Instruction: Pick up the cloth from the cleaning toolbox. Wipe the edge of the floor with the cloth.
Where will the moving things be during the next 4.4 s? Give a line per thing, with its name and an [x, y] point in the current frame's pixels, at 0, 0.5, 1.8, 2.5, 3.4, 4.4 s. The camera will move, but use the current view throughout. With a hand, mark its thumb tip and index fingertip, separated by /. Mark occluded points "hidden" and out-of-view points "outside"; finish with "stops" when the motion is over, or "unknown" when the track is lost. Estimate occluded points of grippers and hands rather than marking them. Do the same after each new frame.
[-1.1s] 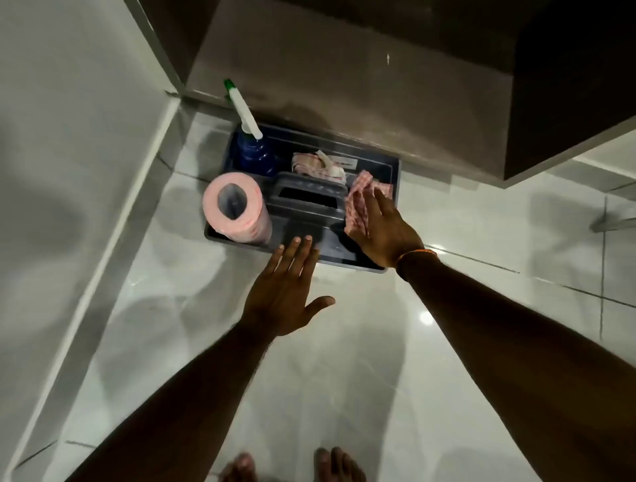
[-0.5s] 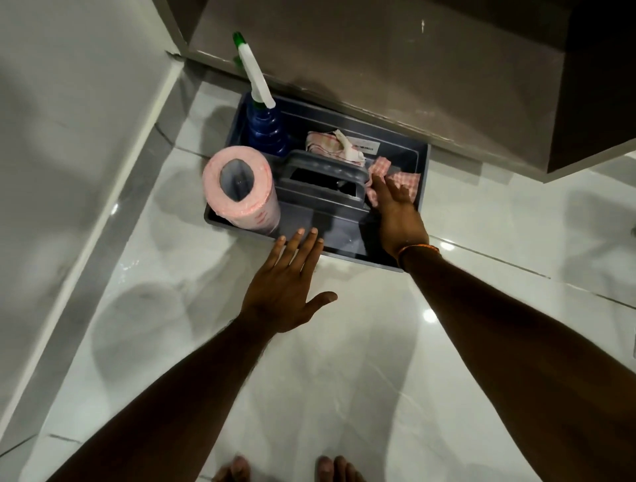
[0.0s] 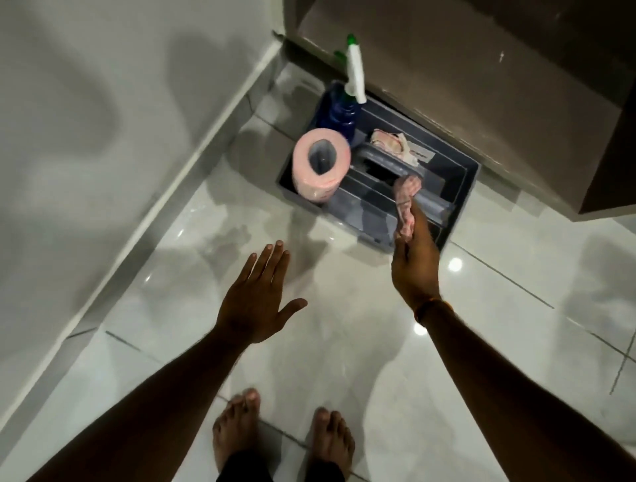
pink checkered cloth: [405, 204] [256, 222] [226, 182] [176, 255] [146, 284] [176, 263]
left hand: [304, 297]/[281, 255] [228, 346]/[199, 317] [211, 355]/[182, 330] [202, 371]/[172, 347] [199, 383]/[168, 359] [191, 350]/[157, 331]
right hand: [398, 233]/[409, 199] [280, 252]/[261, 220] [210, 208]/[216, 179] [161, 285]/[156, 259] [162, 299]/[131, 299] [192, 293]/[170, 281]

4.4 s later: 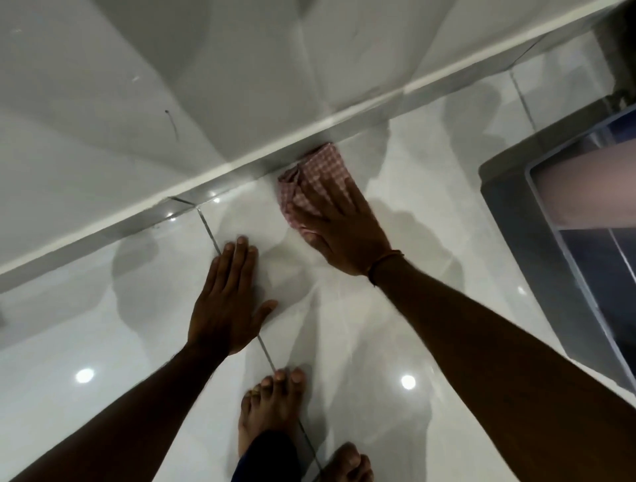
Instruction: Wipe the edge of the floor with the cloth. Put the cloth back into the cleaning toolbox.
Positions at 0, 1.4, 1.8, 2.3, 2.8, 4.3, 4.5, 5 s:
pink checkered cloth: [316, 189] [279, 195] [459, 111] [377, 155] [288, 188] [235, 217] [294, 239] outside
left hand: [275, 297]/[248, 249] [264, 311]/[237, 263] [263, 312]/[235, 263] [265, 311]/[236, 263] [263, 311]/[237, 263] [257, 319]/[234, 268] [273, 327]/[251, 269] [561, 428]/[520, 313]
right hand: [311, 233]/[296, 205] [288, 229]/[267, 203] [430, 138]/[438, 108] [333, 169]/[361, 142] [302, 216]/[272, 200] [258, 249]/[220, 227] [322, 283]/[282, 248] outside

